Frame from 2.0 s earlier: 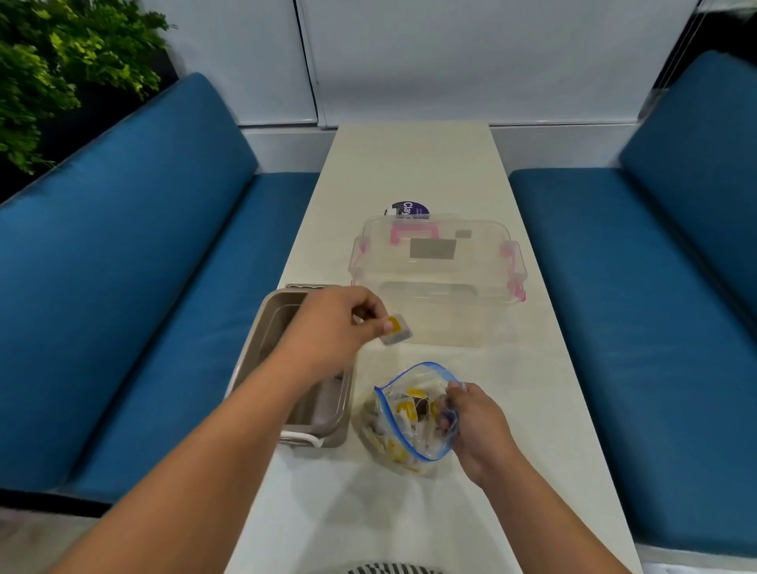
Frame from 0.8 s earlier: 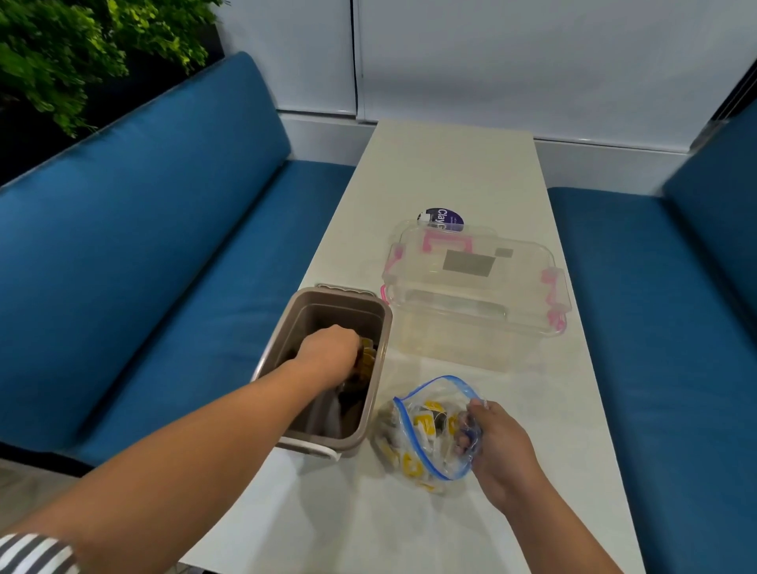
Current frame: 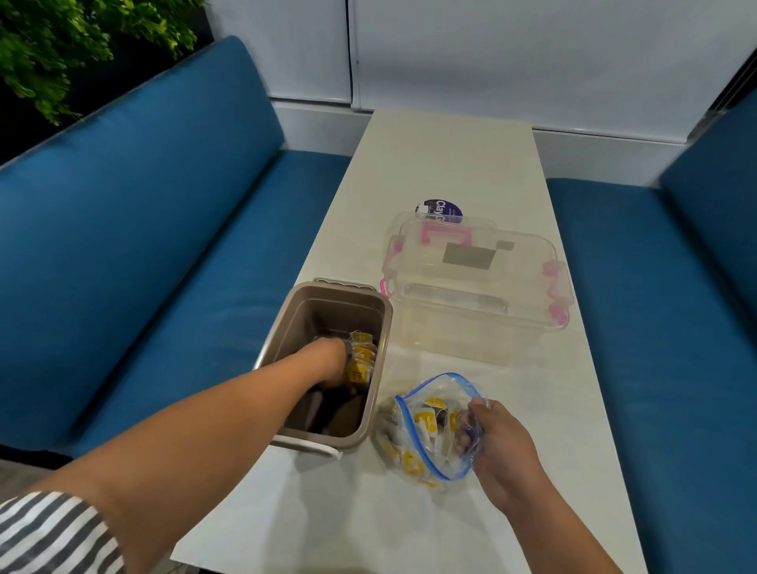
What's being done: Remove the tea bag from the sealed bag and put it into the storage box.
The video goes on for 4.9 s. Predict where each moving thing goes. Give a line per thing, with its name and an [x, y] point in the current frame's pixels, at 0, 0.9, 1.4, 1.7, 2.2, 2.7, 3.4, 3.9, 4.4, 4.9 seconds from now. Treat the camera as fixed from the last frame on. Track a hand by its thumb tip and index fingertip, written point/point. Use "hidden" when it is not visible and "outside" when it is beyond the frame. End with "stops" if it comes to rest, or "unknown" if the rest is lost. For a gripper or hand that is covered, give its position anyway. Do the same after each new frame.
clear zip bag with blue seal: [428, 431] [430, 434] [444, 436] [447, 435] [439, 436] [429, 431] stops
tea bag with yellow tag: hidden hidden hidden hidden [449, 403] [383, 339] hidden hidden hidden hidden
left hand: [357, 383]/[346, 366] [433, 361]/[430, 354] [428, 412]/[435, 414] [410, 408]/[417, 415] [455, 396]/[446, 391] [370, 331]/[374, 331] [334, 372]/[343, 377] [342, 373]/[346, 368] [345, 413]/[334, 393] [347, 390]/[341, 377]
right hand: [474, 405]/[471, 418] [459, 424]/[470, 438] [461, 456]/[457, 446] [473, 443]/[466, 430] [489, 416]/[463, 410] [480, 412]/[456, 432] [475, 411]/[452, 433] [474, 411]/[453, 425] [472, 412]/[454, 422] [472, 411]/[453, 419]

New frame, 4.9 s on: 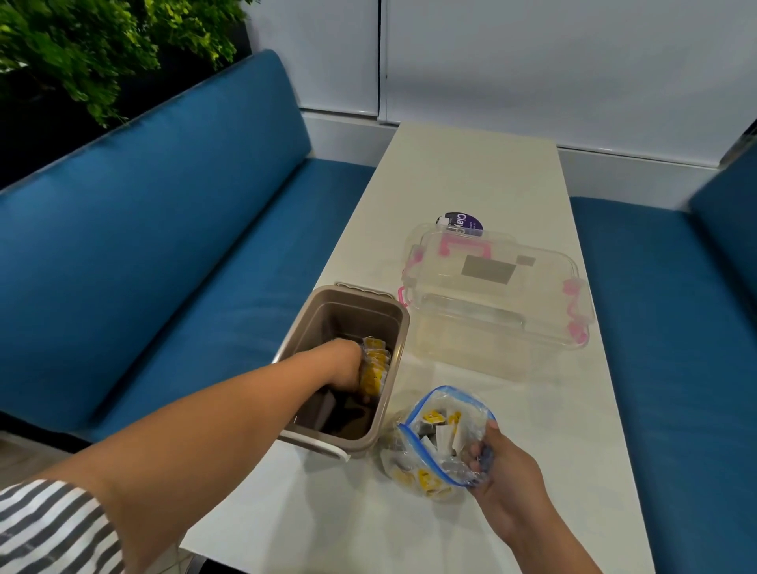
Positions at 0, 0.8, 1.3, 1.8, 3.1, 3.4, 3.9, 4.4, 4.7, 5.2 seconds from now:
clear zip bag with blue seal: [436, 443] [457, 461] [456, 464] [463, 465] [437, 439] [438, 442] [435, 448] [438, 457] [466, 475] [472, 480]
tea bag with yellow tag: hidden [463, 443] [463, 441] [473, 466] hidden hidden hidden hidden [366, 400] hidden
left hand: [361, 394]/[355, 381] [455, 433]/[443, 433] [453, 427]/[464, 408] [486, 458]/[478, 451] [357, 381]/[366, 384] [357, 377]/[362, 374] [359, 376]/[364, 370] [440, 368]/[439, 367] [464, 444]/[466, 451] [465, 456]/[480, 462]
right hand: [485, 425]/[465, 431] [496, 443]/[467, 445] [501, 440]/[472, 450] [502, 436]/[472, 450] [488, 429]/[461, 427] [485, 433]/[461, 428] [491, 443]/[463, 443] [489, 449]/[466, 465] [498, 456]/[474, 469] [505, 454]/[490, 476]

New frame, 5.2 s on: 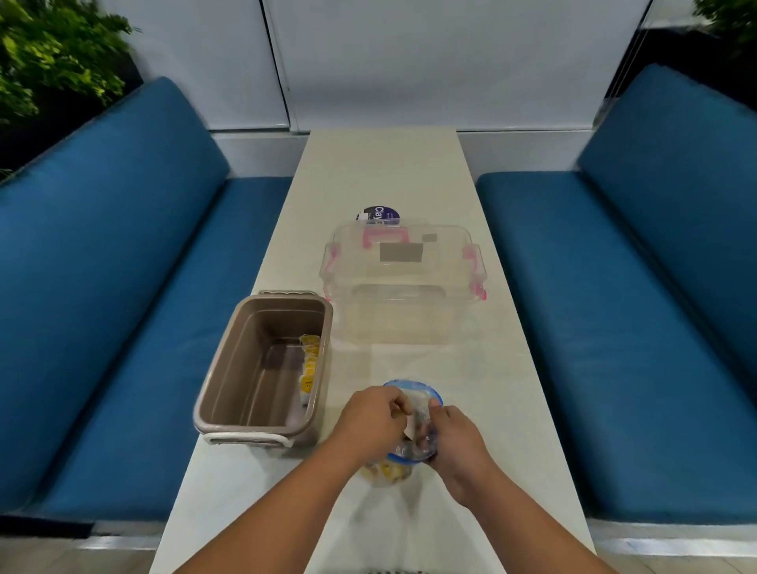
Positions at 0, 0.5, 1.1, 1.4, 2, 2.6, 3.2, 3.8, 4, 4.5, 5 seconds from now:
clear zip bag with blue seal: [409, 434] [417, 430] [396, 423] [391, 419] [386, 424] [383, 427] [406, 428] [424, 420] [426, 420] [421, 415] [416, 429]
tea bag with yellow tag: [413, 420] [419, 423] [334, 322] [295, 357] hidden hidden hidden hidden hidden hidden hidden
left hand: [397, 415]/[411, 416] [417, 423]/[420, 416] [327, 322]/[326, 322] [291, 351]/[288, 350] [295, 392]/[301, 382] [302, 375]/[300, 369] [398, 382]/[402, 378] [385, 394]/[398, 381] [410, 402]/[402, 374] [403, 419]/[393, 382] [411, 414]/[403, 407]
right hand: [432, 405]/[423, 426] [440, 400]/[430, 419] [430, 390]/[420, 403] [424, 388]/[415, 405] [423, 402]/[413, 418] [410, 407]/[414, 421] [421, 443]/[406, 451] [447, 411]/[439, 404] [442, 409]/[452, 413] [436, 429]/[431, 431] [443, 412]/[436, 424]

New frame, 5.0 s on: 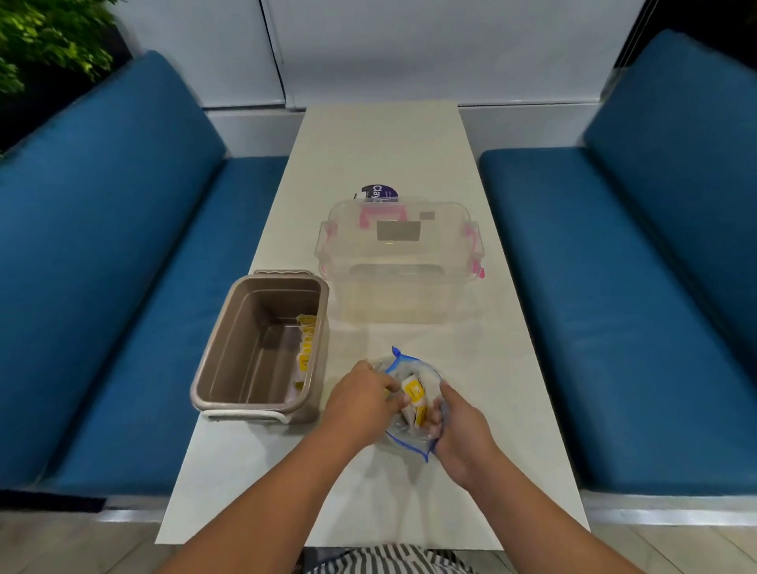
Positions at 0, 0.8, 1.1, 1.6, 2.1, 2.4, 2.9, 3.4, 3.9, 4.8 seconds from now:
clear zip bag with blue seal: [413, 405] [390, 404] [383, 395] [379, 381] [379, 376] [373, 377] [381, 388] [399, 396] [406, 403] [403, 397]
tea bag with yellow tag: [412, 392] [379, 364] [320, 321] hidden hidden hidden hidden [299, 388] stops
left hand: [408, 390]/[400, 384] [378, 354]/[382, 354] [314, 313]/[315, 313] [286, 378]/[289, 378] [298, 368]/[305, 363] [298, 372]/[301, 367] [362, 346]/[361, 344] [387, 394]/[392, 388] [392, 378]/[401, 361] [394, 405]/[408, 382]
right hand: [439, 388]/[433, 400] [426, 389]/[403, 395] [423, 382]/[404, 392] [415, 365]/[406, 380] [413, 358]/[406, 377] [407, 359]/[400, 376] [412, 367]/[393, 377] [424, 375]/[411, 393] [431, 384]/[410, 386] [427, 384]/[406, 385]

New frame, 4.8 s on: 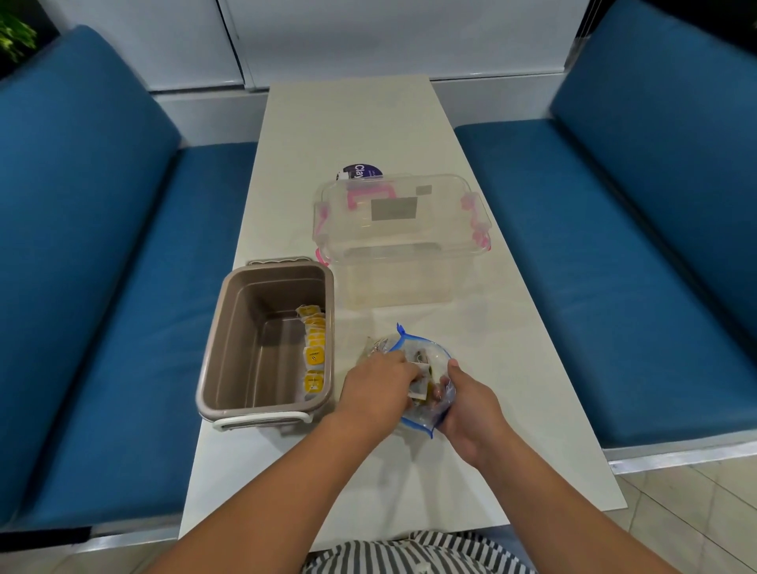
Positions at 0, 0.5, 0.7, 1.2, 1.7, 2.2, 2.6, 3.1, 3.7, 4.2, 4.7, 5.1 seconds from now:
clear zip bag with blue seal: [422, 381] [417, 381] [404, 375] [392, 364] [389, 364] [387, 364] [389, 369] [409, 378] [415, 379] stops
tea bag with yellow tag: [419, 381] [411, 354] [393, 326] [302, 330] hidden hidden hidden [311, 397] stops
tea bag with yellow tag: hidden hidden hidden hidden hidden hidden hidden hidden hidden hidden [411, 367] [409, 351]
left hand: [416, 390]/[426, 365] [410, 340]/[408, 343] [384, 316]/[390, 313] [291, 320]/[294, 322] [298, 375]/[308, 371] [308, 373]/[308, 368] [350, 321]/[351, 316] [401, 385]/[407, 387] [405, 388]/[405, 397] [406, 387]/[402, 400] [410, 358]/[404, 359] [406, 339]/[408, 338]
right hand: [447, 364]/[424, 368] [440, 359]/[418, 365] [434, 353]/[415, 363] [428, 346]/[412, 359] [423, 346]/[410, 357] [419, 349]/[407, 361] [423, 350]/[400, 360] [434, 362]/[421, 374] [439, 365]/[433, 385] [438, 364]/[433, 384] [439, 362]/[418, 373] [439, 359]/[420, 367]

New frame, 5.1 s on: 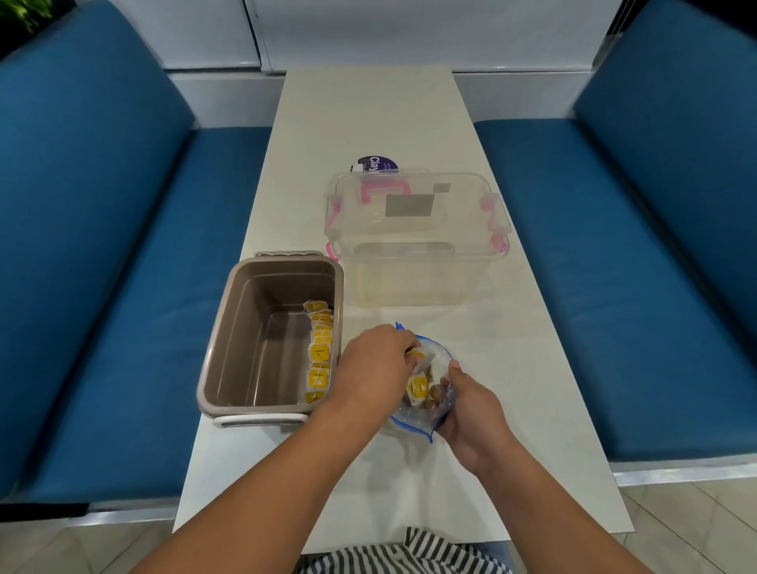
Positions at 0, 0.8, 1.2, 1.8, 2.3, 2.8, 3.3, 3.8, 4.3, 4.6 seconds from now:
clear zip bag with blue seal: [426, 386] [391, 363] [389, 360] [387, 361] [391, 370] [422, 382] [425, 386] [426, 389] [421, 391] [407, 394]
tea bag with yellow tag: [418, 356] [297, 331] hidden hidden hidden hidden hidden hidden hidden hidden
tea bag with yellow tag: hidden hidden hidden hidden hidden hidden hidden [422, 380] [419, 380] [414, 355]
left hand: [416, 344]/[417, 343] [295, 319]/[292, 319] [302, 390]/[303, 384] [303, 369]/[306, 368] [329, 329]/[310, 335] [407, 377]/[413, 378] [412, 392]/[409, 393] [417, 375]/[416, 381] [412, 372]/[420, 367] [410, 343]/[408, 345]
right hand: [448, 366]/[427, 372] [421, 348]/[406, 361] [419, 343]/[405, 354] [416, 347]/[403, 357] [418, 353]/[410, 363] [439, 368]/[421, 379] [449, 375]/[440, 392] [448, 372]/[424, 388] [437, 373]/[414, 384] [430, 368]/[407, 373]

